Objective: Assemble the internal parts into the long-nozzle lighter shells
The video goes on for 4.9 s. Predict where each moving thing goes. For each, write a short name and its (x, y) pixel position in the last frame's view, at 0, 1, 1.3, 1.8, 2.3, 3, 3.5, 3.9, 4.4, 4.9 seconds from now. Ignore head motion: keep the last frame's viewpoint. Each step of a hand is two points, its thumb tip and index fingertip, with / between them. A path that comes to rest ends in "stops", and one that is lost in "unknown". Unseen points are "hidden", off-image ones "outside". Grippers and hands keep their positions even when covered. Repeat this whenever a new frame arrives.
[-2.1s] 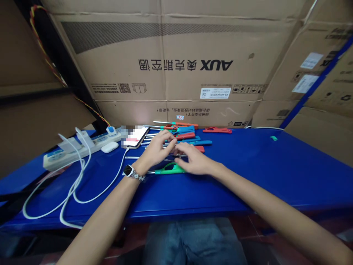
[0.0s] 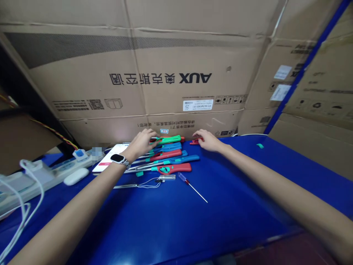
red lighter shell cover half: (197, 141) (204, 141) (168, 182) (160, 199) stops
red lighter shell base half: (197, 143) (205, 143) (169, 180) (155, 187) (162, 176) (161, 166) stops
metal nozzle tube with wires and gas tank: (149, 184) (149, 184) (149, 184) (149, 184) (149, 184) (145, 186) (149, 184) (150, 179) (151, 181) (149, 176)
left hand: (159, 142)/(160, 139) (192, 146)/(195, 140) (165, 183)/(165, 172) (153, 180)/(146, 188) (157, 183)/(157, 170) (135, 173)/(137, 174) (138, 185)/(141, 184) (139, 181)/(141, 180) (141, 184)/(144, 185) (141, 176)/(141, 177)
right hand: (199, 140)/(192, 138) (204, 148)/(200, 142) (178, 181)/(172, 173) (165, 188)/(160, 174) (178, 169)/(174, 167) (169, 165)/(167, 157) (166, 182)/(165, 178) (166, 181)/(165, 178) (171, 172)/(168, 169) (169, 166)/(169, 168)

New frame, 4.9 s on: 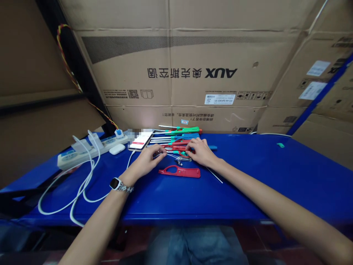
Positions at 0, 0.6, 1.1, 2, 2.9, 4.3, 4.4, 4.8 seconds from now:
red lighter shell cover half: (181, 172) (181, 172) (178, 173) (174, 142) stops
red lighter shell base half: (181, 148) (177, 164) (173, 164) stops
metal nozzle tube with wires and gas tank: (172, 155) (163, 145) (164, 145) (172, 149) (173, 158) (173, 161) stops
left hand: (166, 153)/(166, 155) (157, 142)/(156, 143) (159, 143)/(158, 143) (166, 144)/(167, 144) (173, 160)/(170, 160) (174, 162)/(173, 162) (175, 162)/(173, 161) (178, 165)/(174, 166)
right hand: (187, 151)/(187, 153) (189, 163)/(189, 166) (186, 176)/(187, 177) (170, 165)/(170, 161) (178, 162)/(180, 161) (176, 162)/(177, 164) (177, 162)/(177, 163) (175, 165)/(176, 167)

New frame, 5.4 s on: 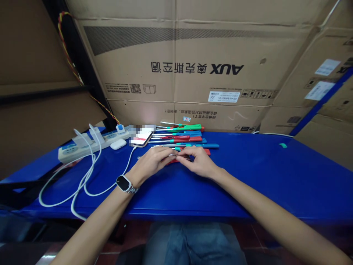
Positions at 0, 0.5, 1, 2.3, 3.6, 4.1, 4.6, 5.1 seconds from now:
red lighter shell base half: (175, 160) (175, 160) (175, 160) (175, 160) (175, 160) (175, 160) (175, 160) (176, 168)
metal nozzle tube with wires and gas tank: (174, 155) (174, 150) (171, 152) (166, 155) (169, 150) (167, 151) (169, 157) (169, 158)
left hand: (175, 157)/(177, 158) (167, 150)/(165, 153) (163, 153)/(161, 157) (163, 154)/(160, 155) (165, 149)/(161, 152) (161, 147)/(158, 150) (166, 156)/(161, 159) (163, 159)/(160, 160)
right hand: (178, 158)/(176, 160) (186, 160)/(181, 148) (184, 152)/(178, 148) (177, 149)/(175, 150) (188, 153)/(186, 152) (185, 154)/(182, 155) (182, 153)/(183, 156) (179, 165)/(180, 165)

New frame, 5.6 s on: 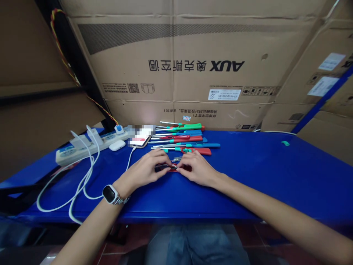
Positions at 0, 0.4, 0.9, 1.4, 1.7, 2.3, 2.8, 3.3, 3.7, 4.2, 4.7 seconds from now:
red lighter shell base half: (175, 169) (177, 169) (179, 168) stops
metal nozzle tube with wires and gas tank: (171, 164) (172, 164) (174, 165) (175, 165) (175, 165) (174, 164) (177, 166) (178, 166) (179, 166) (179, 166) (174, 166)
left hand: (170, 168)/(171, 168) (170, 167)/(174, 170) (173, 170)/(176, 173) (173, 169)/(176, 175) (174, 170)/(176, 174) (170, 175)/(178, 176) (171, 175)/(176, 177) (177, 167)/(181, 162) (175, 171)/(182, 169) (176, 171)/(181, 169) (168, 169)/(172, 162)
right hand: (177, 169)/(179, 171) (180, 172)/(177, 169) (184, 171)/(182, 172) (184, 171)/(183, 174) (184, 171)/(183, 174) (178, 160)/(177, 159) (189, 166)/(187, 168) (190, 167)/(186, 169) (191, 167)/(185, 170) (192, 169)/(186, 170) (194, 170)/(186, 170)

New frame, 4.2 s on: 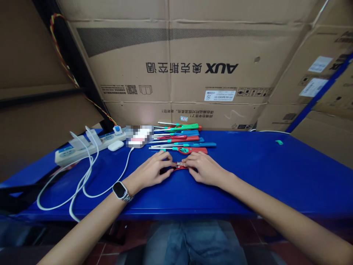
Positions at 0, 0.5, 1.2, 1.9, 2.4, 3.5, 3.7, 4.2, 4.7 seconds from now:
metal nozzle tube with wires and gas tank: (176, 165) (171, 166) stops
left hand: (173, 170)/(178, 168) (165, 168)/(169, 161) (165, 167)/(166, 168) (163, 164)/(164, 168) (163, 164)/(165, 167) (161, 166)/(166, 169) (161, 166)/(166, 168) (161, 167)/(166, 170) (157, 171)/(166, 172)
right hand: (189, 168)/(183, 169) (190, 169)/(183, 169) (175, 164)/(175, 168) (176, 164)/(175, 167) (175, 165)/(176, 168) (178, 165)/(176, 167) stops

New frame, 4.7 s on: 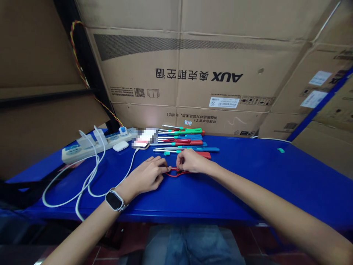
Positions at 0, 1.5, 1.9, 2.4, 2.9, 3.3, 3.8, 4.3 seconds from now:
red lighter shell base half: (180, 171) (182, 171) (183, 171) (184, 171) (187, 171) stops
small teal plastic piece: (167, 154) (167, 154) (167, 154) (167, 154) (167, 154) (167, 154) (171, 155) (179, 155)
left hand: (161, 173)/(169, 174) (164, 171)/(165, 175) (166, 172)/(165, 174) (170, 170)/(169, 173) (174, 146)/(174, 149) (164, 153)/(164, 152) (171, 154)/(172, 155) (179, 151)/(181, 150)
right hand: (183, 168)/(179, 170) (187, 168)/(183, 171) (188, 168)/(183, 171) (185, 165)/(183, 167) (178, 141)/(178, 142) (177, 152)/(176, 152) (193, 155)/(193, 155) (187, 149)/(186, 150)

